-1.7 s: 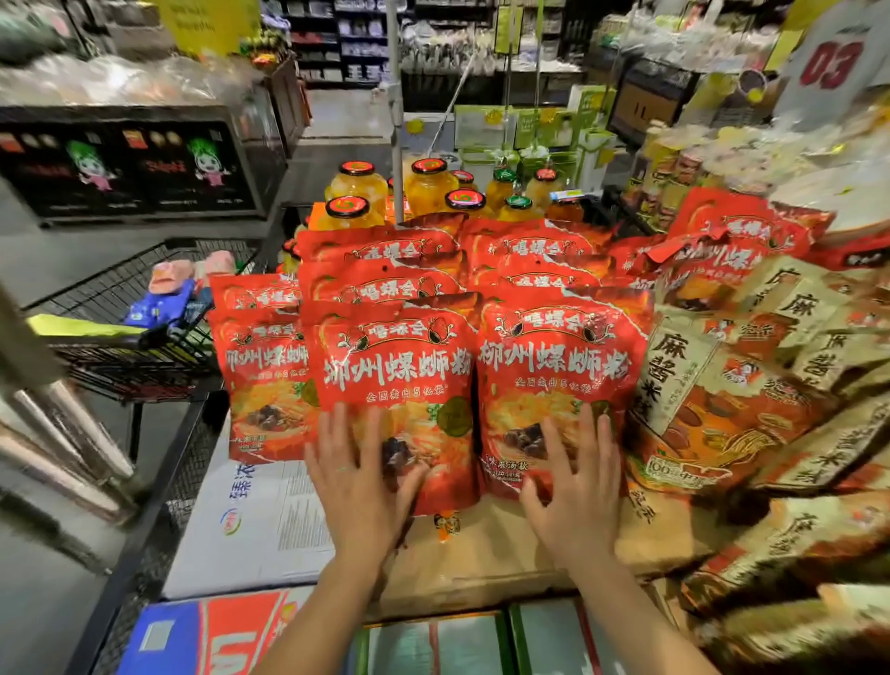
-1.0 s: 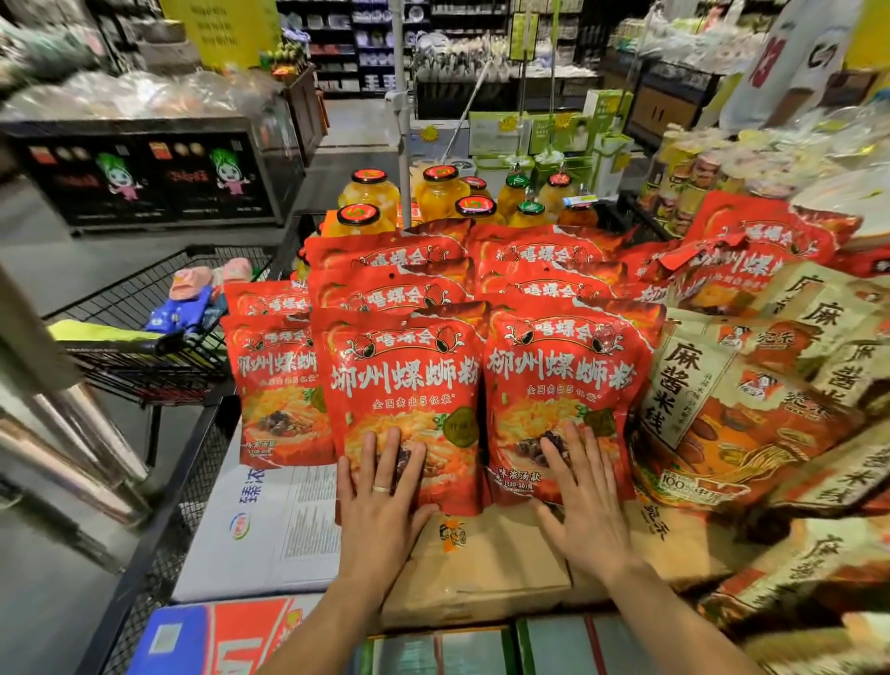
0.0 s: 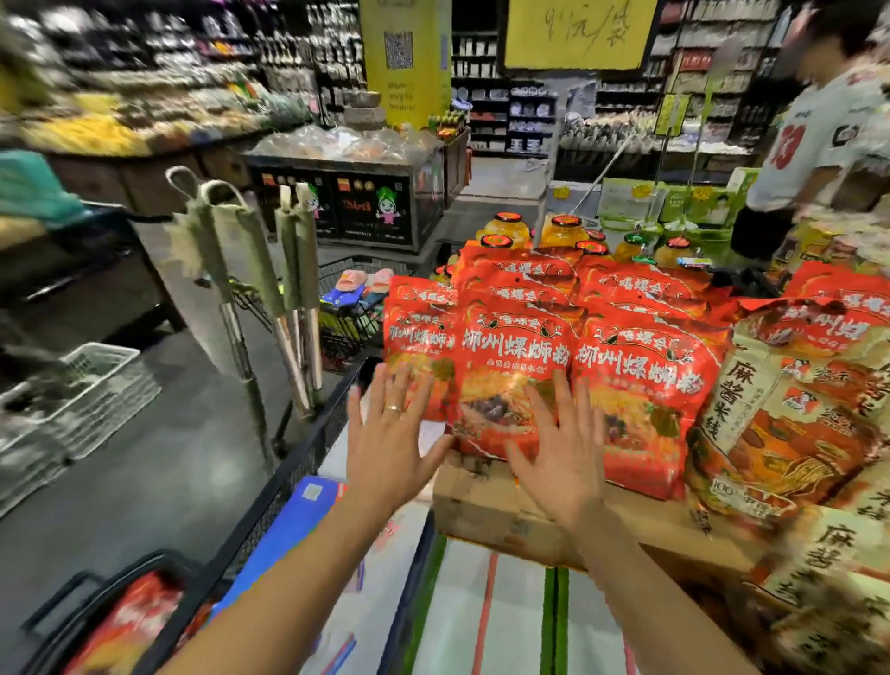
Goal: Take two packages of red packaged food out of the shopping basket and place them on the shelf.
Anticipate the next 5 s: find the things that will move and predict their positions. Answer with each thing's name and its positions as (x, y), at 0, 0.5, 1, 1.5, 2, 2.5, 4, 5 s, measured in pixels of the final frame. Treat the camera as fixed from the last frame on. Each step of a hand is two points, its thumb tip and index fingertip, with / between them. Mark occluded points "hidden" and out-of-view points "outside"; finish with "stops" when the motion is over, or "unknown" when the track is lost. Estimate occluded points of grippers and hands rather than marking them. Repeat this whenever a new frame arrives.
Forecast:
red noodle packet: (128, 626) (128, 626) (128, 626) (128, 626) (128, 626) (126, 646) (14, 408) (282, 439)
red noodle packet: hidden outside outside outside outside outside (56, 474) (416, 467)
left hand: (448, 434)/(425, 382) (100, 570)/(82, 502) outside outside (64, 649)/(78, 609) (110, 666)/(91, 633) outside/(24, 416) (254, 469)/(287, 450)
right hand: (507, 434)/(528, 385) (199, 537)/(235, 464) outside outside/(46, 627) (106, 674)/(156, 650) outside outside/(33, 498) (354, 488)/(434, 466)

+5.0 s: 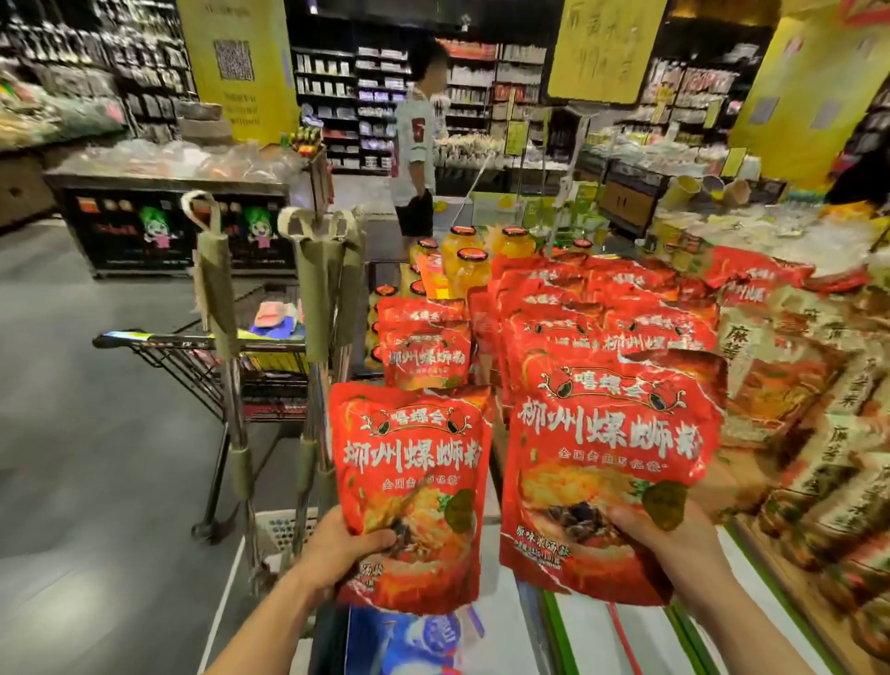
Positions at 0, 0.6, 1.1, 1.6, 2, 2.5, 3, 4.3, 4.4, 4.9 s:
red noodle packet: (410, 497) hidden hidden (411, 401) (426, 349) stops
red noodle packet: (606, 476) hidden hidden (505, 392) (435, 398) (434, 423) (434, 416) stops

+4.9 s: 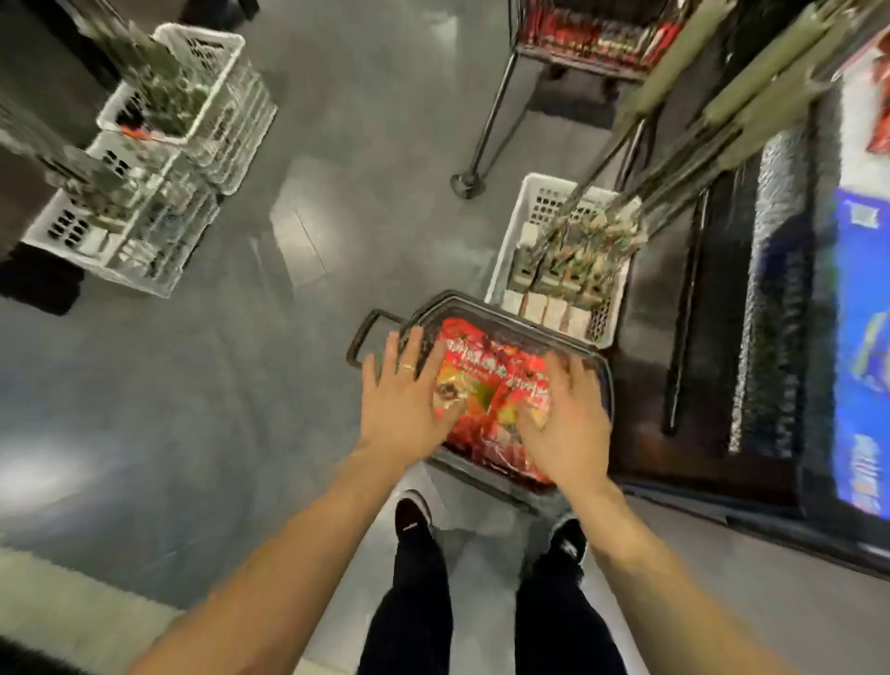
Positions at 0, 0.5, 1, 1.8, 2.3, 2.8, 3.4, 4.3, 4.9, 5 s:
red noodle packet: (467, 379) (467, 379) (458, 384) (485, 144) outside outside outside outside outside outside
red noodle packet: (521, 415) (521, 415) (527, 420) (740, 182) hidden outside outside outside outside outside
left hand: (465, 398)/(438, 346) (466, 395)/(449, 356) (470, 393)/(439, 348) (490, 182)/(411, 45) unknown
right hand: (519, 408)/(549, 358) (516, 425)/(552, 414) (513, 418)/(545, 423) (716, 218)/(808, 179) unknown

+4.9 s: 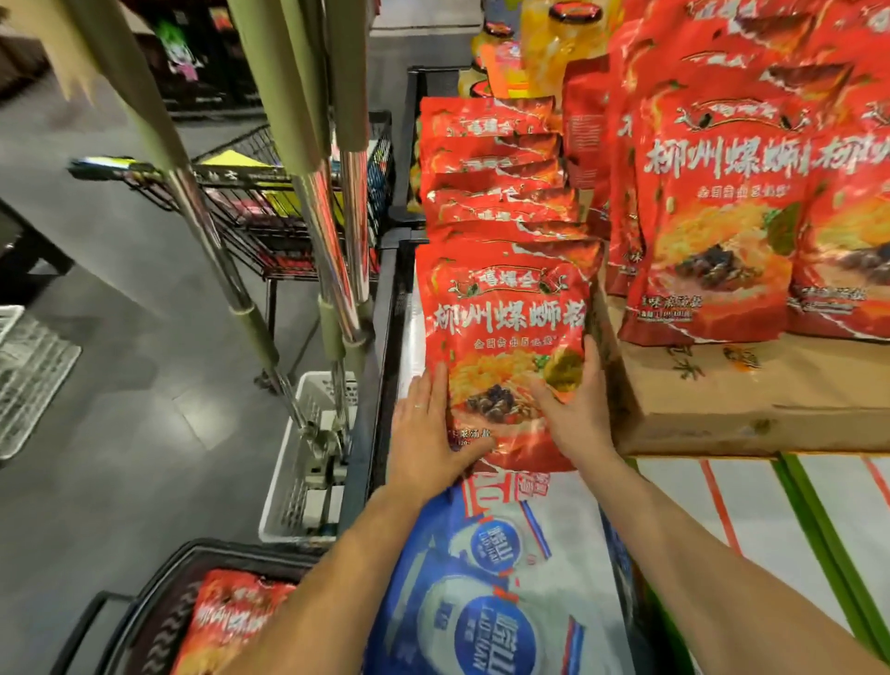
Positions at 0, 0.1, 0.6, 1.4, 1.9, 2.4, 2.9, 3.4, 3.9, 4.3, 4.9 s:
red noodle packet: (234, 617) (234, 617) (234, 617) (234, 617) (234, 617) (234, 617) (234, 617) (234, 617) (224, 649) (219, 660) (39, 533)
red noodle packet: (303, 660) (303, 660) (303, 660) (303, 660) (303, 660) (303, 660) (303, 660) (303, 660) (292, 667) (281, 673) (132, 562)
left hand: (495, 435)/(439, 359) (495, 445)/(441, 363) (509, 448)/(483, 364) (461, 421)/(381, 319) outside outside outside outside/(179, 620) outside/(201, 618) outside/(208, 616) outside
right hand: (525, 378)/(577, 334) (536, 381)/(597, 331) (493, 413)/(522, 354) (480, 411)/(506, 306) outside/(70, 524) outside outside outside/(306, 659) outside/(333, 650) outside/(324, 633) (117, 588)/(198, 509)

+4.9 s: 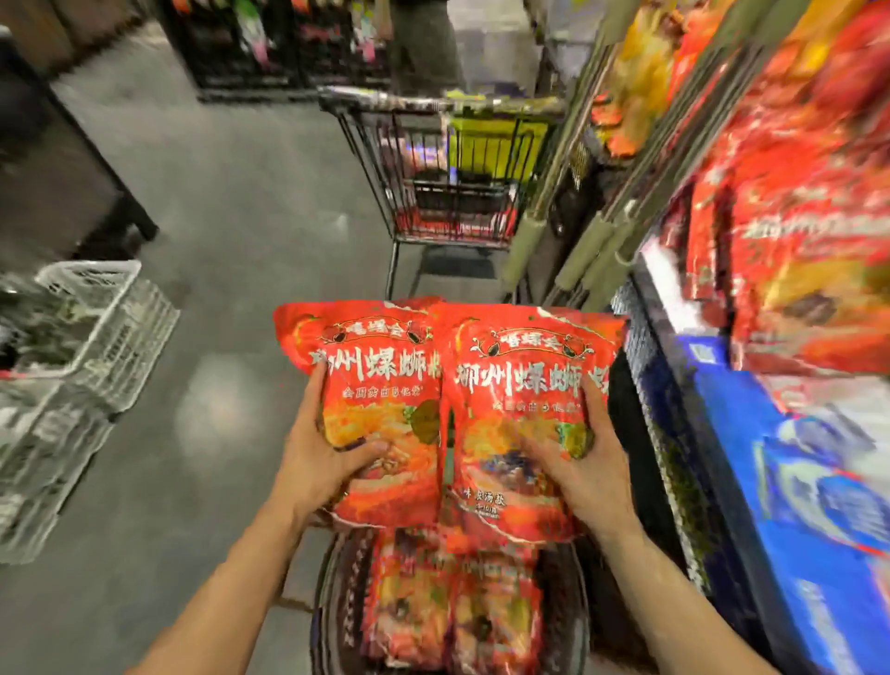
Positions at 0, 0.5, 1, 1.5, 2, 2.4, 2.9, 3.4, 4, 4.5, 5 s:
red noodle packet: (373, 411) outside hidden hidden outside outside outside outside outside outside outside
red noodle packet: (526, 420) outside hidden hidden hidden outside outside outside outside outside outside
left hand: (386, 450)/(330, 364) outside unknown

